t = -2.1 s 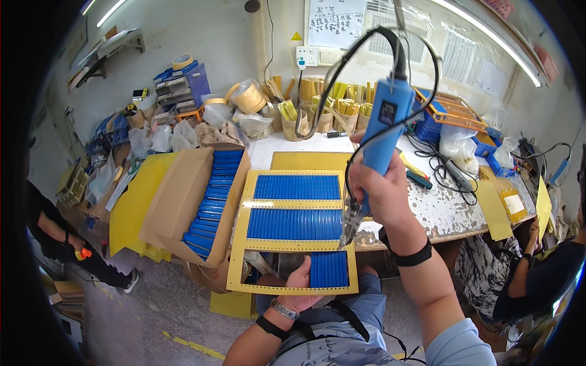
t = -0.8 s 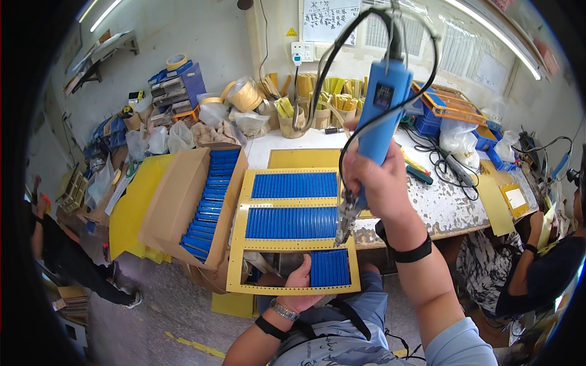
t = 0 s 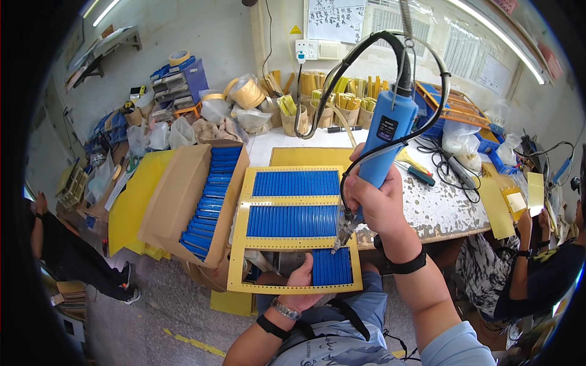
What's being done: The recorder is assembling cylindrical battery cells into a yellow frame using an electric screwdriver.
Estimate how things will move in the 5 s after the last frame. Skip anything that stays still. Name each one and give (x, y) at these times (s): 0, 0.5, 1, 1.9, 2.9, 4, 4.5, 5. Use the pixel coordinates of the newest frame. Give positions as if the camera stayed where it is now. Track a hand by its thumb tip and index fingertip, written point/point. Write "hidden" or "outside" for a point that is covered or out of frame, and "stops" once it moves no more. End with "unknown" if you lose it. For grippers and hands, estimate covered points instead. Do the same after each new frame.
blue electric screwdriver: (378, 156) (380, 121) (362, 153) (382, 110) (362, 146) (366, 154) (360, 134) (360, 147)
right hand: (346, 180)/(350, 157) (351, 136)/(352, 109) (337, 173)/(339, 146) (355, 122)/(355, 101) (335, 165)/(338, 136) (335, 177)/(342, 158) (329, 155)/(335, 133) (330, 166)/(335, 142)

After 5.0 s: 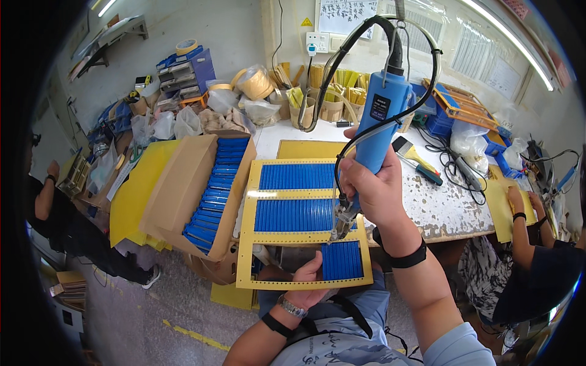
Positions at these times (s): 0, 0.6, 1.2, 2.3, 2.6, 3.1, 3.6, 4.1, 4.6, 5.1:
blue electric screwdriver: (374, 143) (369, 128) (365, 139) (370, 147) (366, 112) (362, 142) (356, 141) (357, 133) (354, 142) (348, 137)
right hand: (342, 161)/(348, 137) (342, 146)/(342, 120) (334, 160)/(339, 131) (336, 172)/(345, 159) (338, 123)/(338, 96) (332, 160)/(337, 135) (330, 157)/(337, 140) (329, 153)/(331, 124) (325, 160)/(331, 137) (322, 154)/(332, 138)

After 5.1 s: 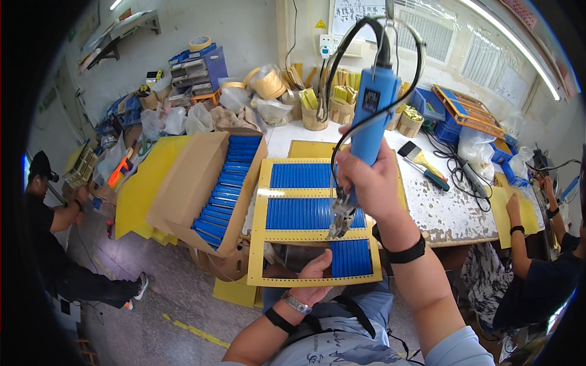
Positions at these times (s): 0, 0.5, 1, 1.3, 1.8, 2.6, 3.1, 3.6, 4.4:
blue electric screwdriver: (365, 139) (367, 140) (380, 130) (367, 95) (351, 55) (311, 47) (321, 51) (318, 47) (314, 46)
left hand: (326, 251)/(345, 249) (328, 250)/(344, 250) (337, 248)/(350, 250) (334, 248)/(347, 250) (332, 250)/(343, 252) (329, 251)/(341, 251) (335, 252)/(343, 252) (329, 251)/(340, 250) (334, 250)/(344, 250)
right hand: (340, 155)/(349, 140) (340, 157)/(343, 131) (356, 138)/(357, 116) (351, 91)/(351, 87) (342, 52)/(339, 47) (311, 140)/(303, 138) (315, 147)/(310, 148) (325, 139)/(319, 139) (312, 134)/(306, 138)

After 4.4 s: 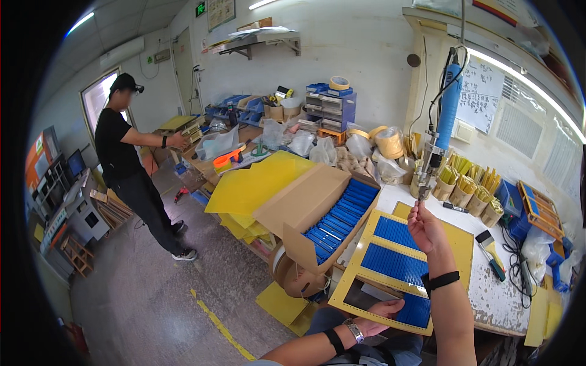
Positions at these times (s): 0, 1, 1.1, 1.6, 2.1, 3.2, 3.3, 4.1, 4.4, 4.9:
blue electric screwdriver: (443, 130) (460, 133) (458, 137) (454, 139) (466, 216) (462, 224) (459, 221) (446, 133) stops
left hand: (401, 301)/(409, 304) (403, 301)/(412, 305) (404, 301)/(412, 305) (400, 300)/(408, 304) (398, 300)/(406, 305) (398, 301)/(405, 306) (397, 301)/(403, 306) (308, 314)/(311, 315) (300, 341)/(301, 346) outside
right hand: (422, 202)/(416, 204) (449, 197)/(438, 200) (471, 184)/(461, 184) (458, 127)/(453, 119) (449, 221)/(452, 203) (445, 228)/(449, 217) (445, 226)/(448, 216) (471, 261)/(471, 263) (462, 291)/(461, 291) (463, 295)/(462, 297)

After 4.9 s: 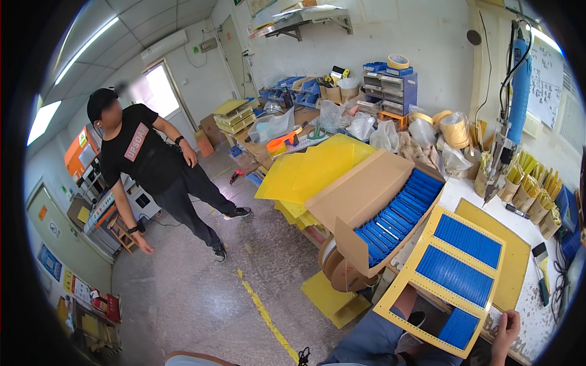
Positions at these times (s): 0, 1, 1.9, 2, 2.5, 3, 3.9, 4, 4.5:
left hand: outside (307, 336)/(298, 351) (242, 273)/(237, 290) (239, 267)/(236, 285) (200, 246)/(195, 258) (167, 242)/(162, 250) (207, 158)/(206, 163) (212, 148)/(212, 155) (235, 136)/(233, 141)
right hand: (506, 315)/(504, 317) (496, 327)/(502, 319) (417, 350)/(419, 349) (419, 327)/(421, 327) (380, 357)/(379, 360) (293, 260)/(295, 266) (250, 153)/(255, 155) (255, 148)/(261, 151) (258, 135)/(266, 134)

